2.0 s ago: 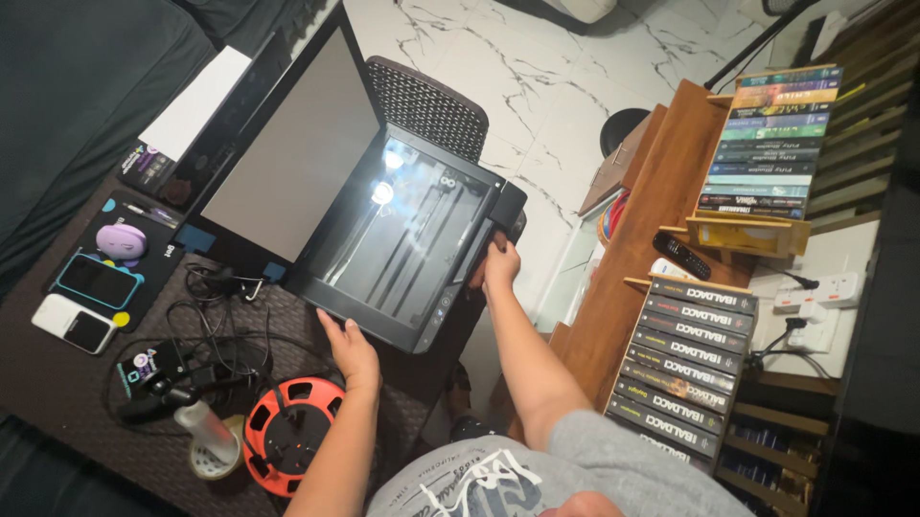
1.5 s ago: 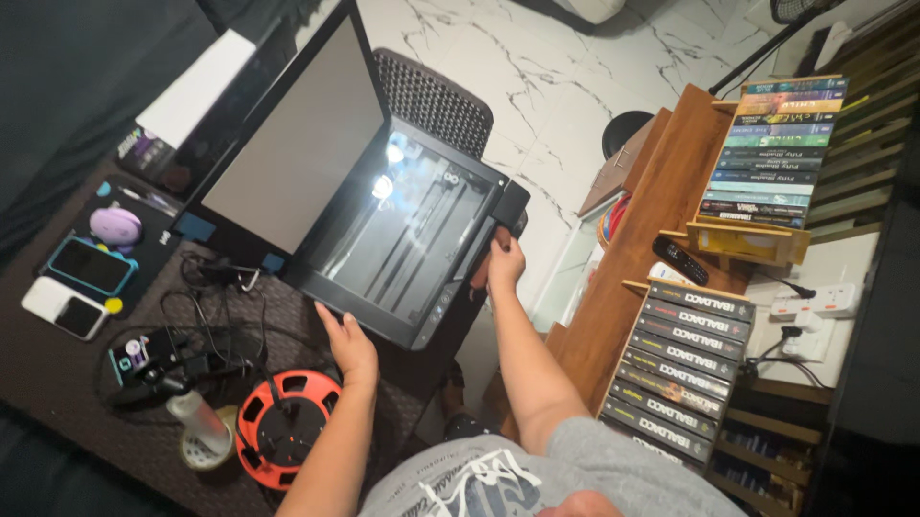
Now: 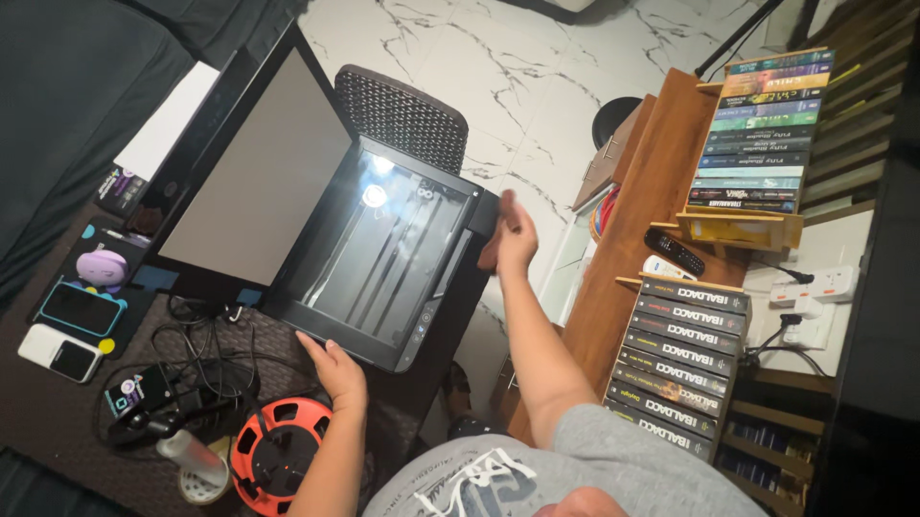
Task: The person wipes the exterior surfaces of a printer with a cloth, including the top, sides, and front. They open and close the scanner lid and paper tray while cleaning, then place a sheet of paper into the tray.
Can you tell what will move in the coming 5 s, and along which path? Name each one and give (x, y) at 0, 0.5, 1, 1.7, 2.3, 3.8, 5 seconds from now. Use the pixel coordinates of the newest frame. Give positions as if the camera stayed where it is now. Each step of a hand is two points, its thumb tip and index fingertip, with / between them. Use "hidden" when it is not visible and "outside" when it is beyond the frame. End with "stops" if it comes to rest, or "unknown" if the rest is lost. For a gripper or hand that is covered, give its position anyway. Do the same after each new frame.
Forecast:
brown cleaning cloth: (497, 233) (488, 232) (516, 228) (562, 250) (584, 261) (640, 49) (622, 46)
left hand: (330, 342)/(297, 332) (336, 346)/(305, 334) (356, 335)/(324, 324) (520, 291)/(511, 270) (565, 280)/(531, 264) (594, 51)/(587, 57) (641, 98)/(602, 133)
right hand: (506, 222)/(514, 209) (501, 245)/(490, 228) (528, 239)/(521, 221) (558, 238)/(554, 198) (578, 258)/(552, 221) (620, 41)/(606, 32) (609, 47)/(596, 46)

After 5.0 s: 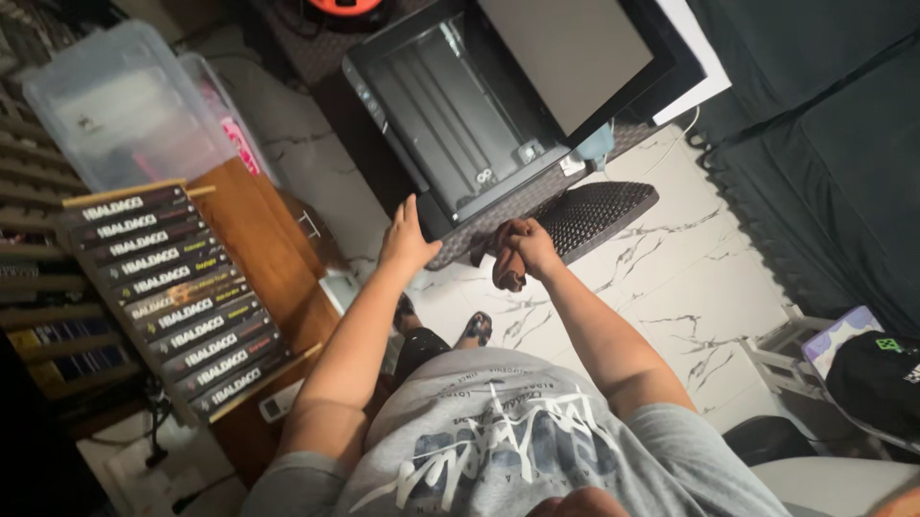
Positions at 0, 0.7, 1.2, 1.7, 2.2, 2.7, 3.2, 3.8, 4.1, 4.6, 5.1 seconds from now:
brown cleaning cloth: (507, 256) (520, 268) (531, 274) (518, 274) (415, 223) (405, 221) (409, 195) (414, 194) (418, 204) (455, 256) (424, 214)
left hand: (439, 244)/(408, 194) (446, 253)/(415, 198) (442, 253)/(414, 201) (443, 250)/(413, 198) (379, 201)/(403, 203) (362, 190)/(400, 201) (366, 195)/(408, 203) (347, 211)/(388, 206) (337, 241)/(374, 233) (343, 276)/(371, 262) (352, 264)/(380, 254)
right hand: (508, 242)/(512, 230) (520, 252)/(524, 241) (533, 255)/(539, 246) (518, 256)/(520, 244) (416, 228)/(398, 210) (398, 225)/(394, 211) (413, 199)/(407, 189) (381, 229)/(385, 226) (399, 240)/(397, 231) (435, 297)/(438, 295) (412, 239)/(414, 236)

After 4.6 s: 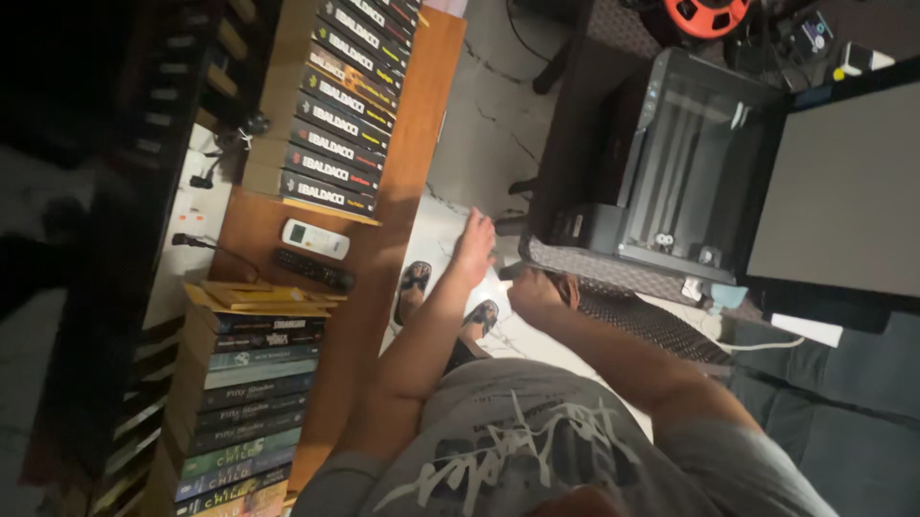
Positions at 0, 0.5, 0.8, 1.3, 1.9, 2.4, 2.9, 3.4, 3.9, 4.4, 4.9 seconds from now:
brown cleaning cloth: (566, 290) (576, 236) (583, 301) (572, 272) (574, 274) (596, 287) (624, 290) (625, 296) (631, 304) (632, 303) (660, 310)
left hand: (472, 215)/(491, 221) (486, 214)/(503, 222) (515, 204)/(525, 214) (625, 250)/(592, 209) (636, 263)/(611, 212) (641, 272)/(615, 223) (639, 271)/(619, 227) (644, 272)/(625, 230) (649, 274)/(631, 231) (643, 272)/(614, 229) (646, 277)/(625, 235)
right hand: (520, 302)/(521, 301) (547, 243)/(550, 242) (534, 293)/(537, 295) (586, 262)/(595, 260) (585, 273)/(594, 265) (614, 282)/(619, 279) (659, 297)/(656, 290) (647, 297)/(663, 299) (654, 301)/(671, 304) (650, 301)/(667, 304) (683, 318)/(707, 321)

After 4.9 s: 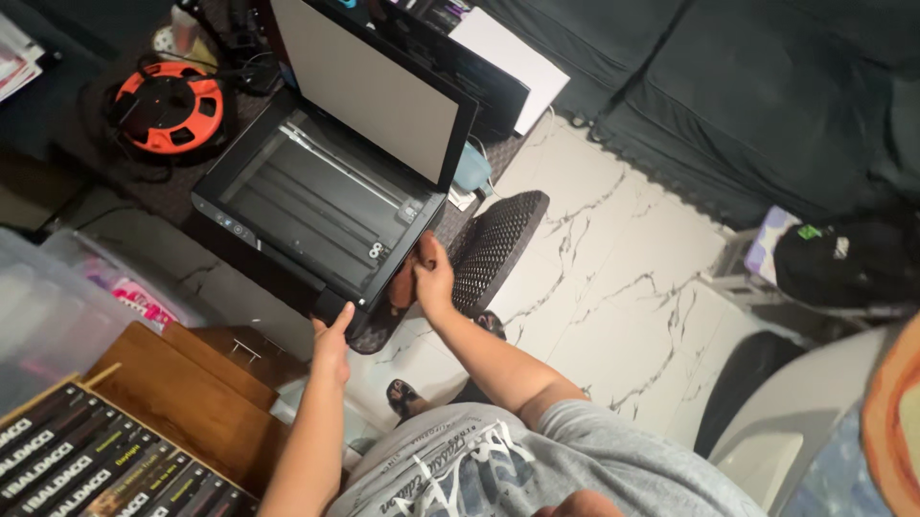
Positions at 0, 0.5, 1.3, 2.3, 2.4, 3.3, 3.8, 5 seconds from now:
brown cleaning cloth: (405, 280) (446, 240) (473, 176) (460, 223) (466, 230) (466, 235) (471, 155) (506, 67)
left hand: (350, 306)/(319, 300) (456, 224)/(425, 195) (477, 203)/(458, 170) (427, 202)/(397, 196) (427, 198)/(396, 195) (429, 193)/(394, 197) (412, 172)/(377, 182) (496, 90)/(441, 61)
right hand: (419, 260)/(429, 237) (447, 222)/(447, 212) (466, 162)/(456, 148) (455, 207)/(439, 199) (459, 213)/(443, 202) (455, 219)/(436, 210) (458, 132)/(440, 128) (500, 35)/(478, 1)

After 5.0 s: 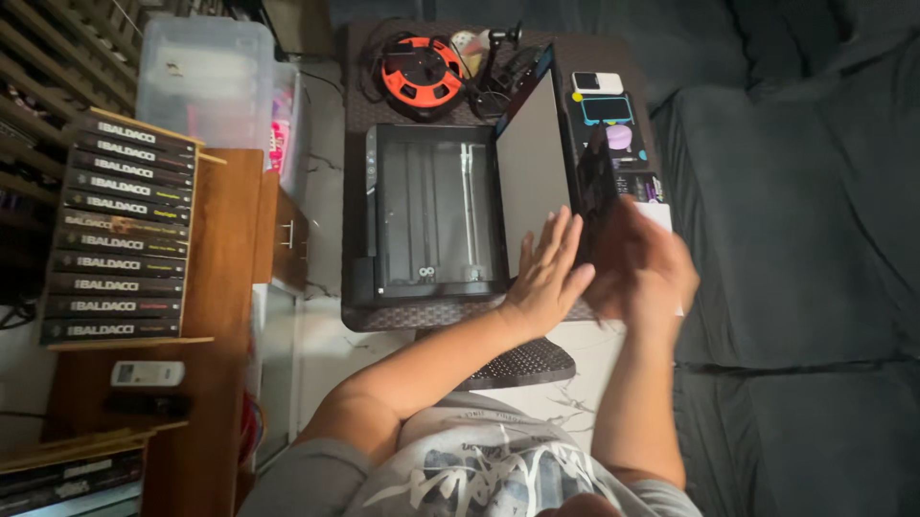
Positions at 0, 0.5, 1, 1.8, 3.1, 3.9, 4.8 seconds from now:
brown cleaning cloth: (611, 266) (459, 290) (458, 275) (430, 176) (409, 166) (486, 239) (420, 297)
left hand: (590, 271)/(577, 216) (433, 259)/(406, 218) (357, 207)/(346, 194) (363, 209)/(365, 204) (370, 201)/(370, 200) stops
right hand: (628, 244)/(636, 210) (452, 269)/(445, 253) (441, 279)/(426, 254) (410, 163)/(407, 152) (373, 159)/(366, 143) (480, 234)/(482, 211) (399, 290)/(392, 264)

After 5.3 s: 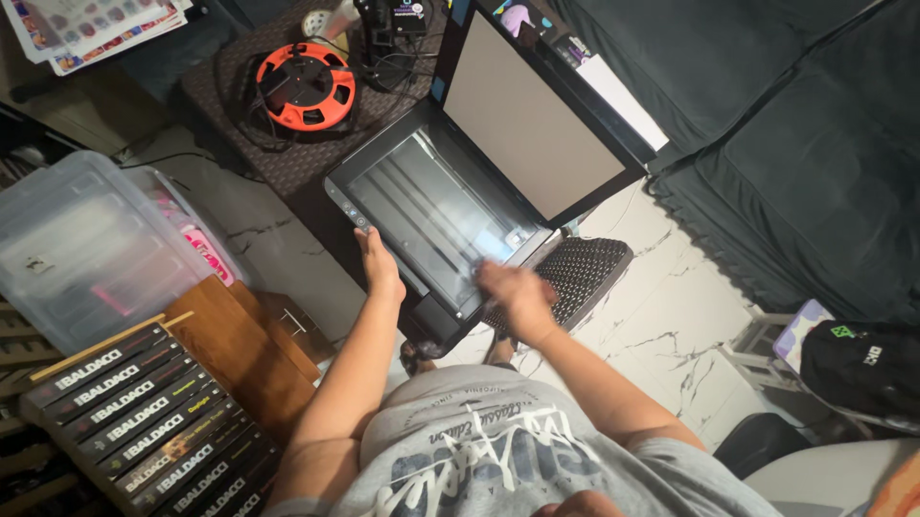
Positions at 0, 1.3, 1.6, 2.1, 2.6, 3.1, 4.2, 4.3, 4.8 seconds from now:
brown cleaning cloth: (510, 283) (484, 288) (450, 207) (451, 215) (442, 241) (460, 275) (542, 245) (533, 244) (521, 244)
printer's scanner lid: (535, 115) (535, 115) (535, 115) (535, 115) (535, 115) (535, 115) (423, 169) (412, 187) (399, 208)
left hand: (371, 230)/(358, 229) (367, 238)/(349, 239) (361, 269)/(347, 269) (351, 284)/(341, 285) (347, 289)/(336, 289) (416, 116)/(387, 83) (430, 206)/(414, 181) (402, 233)/(383, 208) (377, 261)/(353, 257)
right hand: (499, 282)/(493, 281) (484, 298)/(464, 288) (425, 209)/(407, 196) (435, 218)/(413, 205) (444, 251)/(423, 238) (448, 294)/(420, 283) (533, 220)/(530, 213) (527, 223)/(520, 210) (516, 225)/(506, 212)

